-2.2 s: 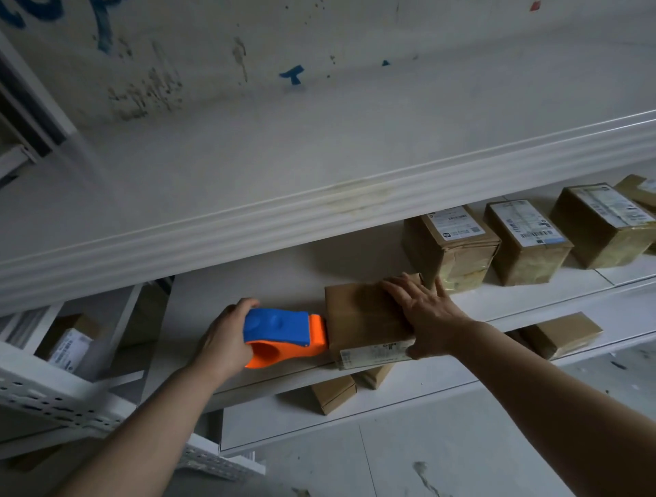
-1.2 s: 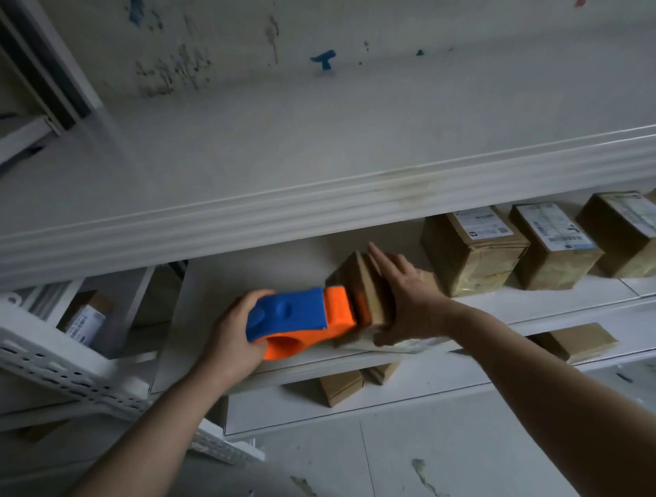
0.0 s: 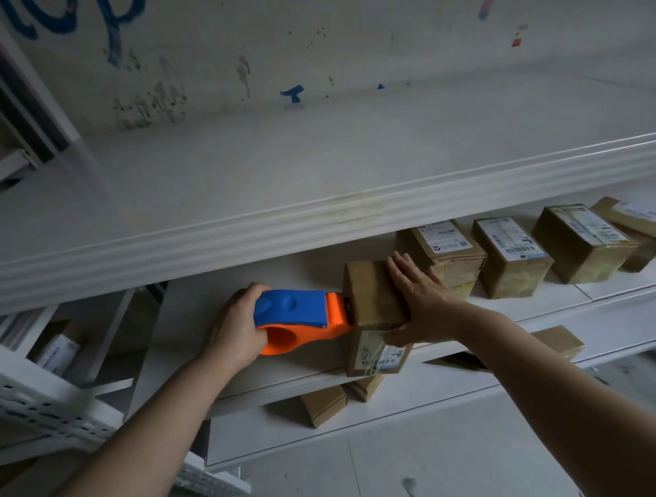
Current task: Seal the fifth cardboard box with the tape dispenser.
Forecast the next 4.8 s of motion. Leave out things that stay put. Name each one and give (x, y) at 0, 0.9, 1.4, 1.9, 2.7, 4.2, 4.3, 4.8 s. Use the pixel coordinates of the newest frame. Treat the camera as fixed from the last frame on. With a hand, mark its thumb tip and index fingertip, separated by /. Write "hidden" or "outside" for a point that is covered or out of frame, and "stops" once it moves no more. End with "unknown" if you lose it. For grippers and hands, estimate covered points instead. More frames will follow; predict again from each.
blue and orange tape dispenser: (299, 318) (336, 313) (335, 316) (264, 341) (271, 348) (314, 319) (303, 318) (335, 328)
cardboard box with white label: (377, 316) (384, 328) (369, 348) (360, 336) (372, 333) (393, 322) (379, 321) (333, 365)
left hand: (257, 331)/(274, 295) (293, 322)/(307, 283) (287, 320)/(296, 269) (222, 345)/(230, 300) (228, 358)/(239, 326) (271, 331)/(281, 303) (261, 335)/(271, 310) (292, 323)/(301, 283)
right hand: (381, 338)/(385, 250) (388, 348)/(405, 258) (385, 359)/(387, 288) (383, 358)/(384, 288) (330, 369)/(330, 301) (373, 337)/(370, 270) (358, 335)/(361, 269) (358, 374)/(368, 291)

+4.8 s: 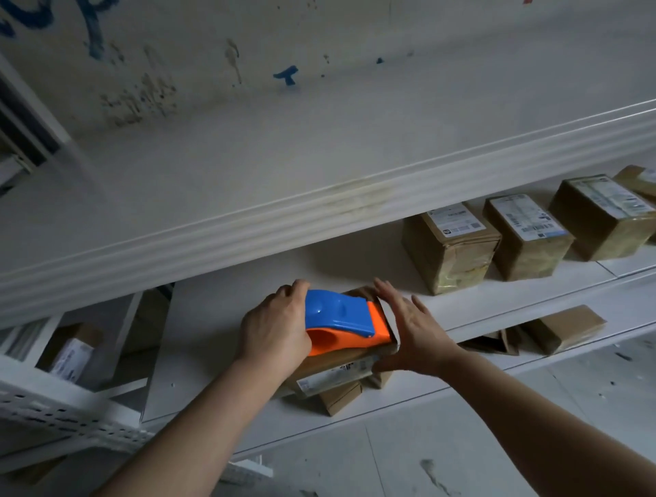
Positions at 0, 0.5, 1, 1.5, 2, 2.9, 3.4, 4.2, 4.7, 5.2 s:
blue and orange tape dispenser: (343, 322) (220, 353) (243, 350) (275, 348) (255, 355) (253, 327) (272, 324) (271, 333) stops
cardboard box with white label: (343, 359) (334, 340) (338, 335) (380, 319) (379, 320) (387, 323) (386, 324) (381, 326) stops
left hand: (299, 318)/(305, 277) (176, 369)/(176, 319) (191, 365)/(201, 325) (235, 366)/(248, 312) (204, 363)/(243, 316) (232, 344)/(229, 299) (261, 360)/(280, 314) (318, 335)/(332, 332) (325, 332)/(330, 339) (327, 343)/(330, 346)
right hand: (370, 367)/(377, 281) (366, 353)/(366, 284) (343, 374)/(338, 293) (338, 371)/(318, 300) (337, 367)/(312, 307) (336, 363)/(320, 300) (343, 356)/(327, 295) (378, 323)/(367, 294) (379, 323)/(367, 292) (373, 325)/(368, 290)

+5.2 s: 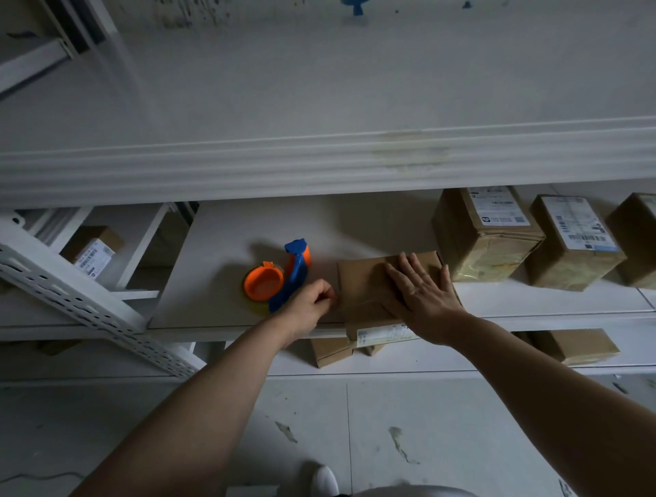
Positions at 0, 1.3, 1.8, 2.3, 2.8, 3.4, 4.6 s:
cardboard box with white label: (392, 297) (395, 298) (397, 297) (397, 297) (406, 298) (393, 296) (380, 246)
left hand: (334, 300)/(336, 304) (306, 314)/(307, 294) (366, 306)/(340, 283) (363, 306)/(357, 304) (364, 293)/(343, 275) (348, 271)/(341, 297) (362, 244)/(357, 229)
right hand: (383, 295)/(387, 259) (383, 296)/(386, 261) (382, 293)/(385, 259) (415, 296)/(435, 270) (446, 277)/(435, 288) (444, 258)/(450, 276) (390, 263)/(390, 224)

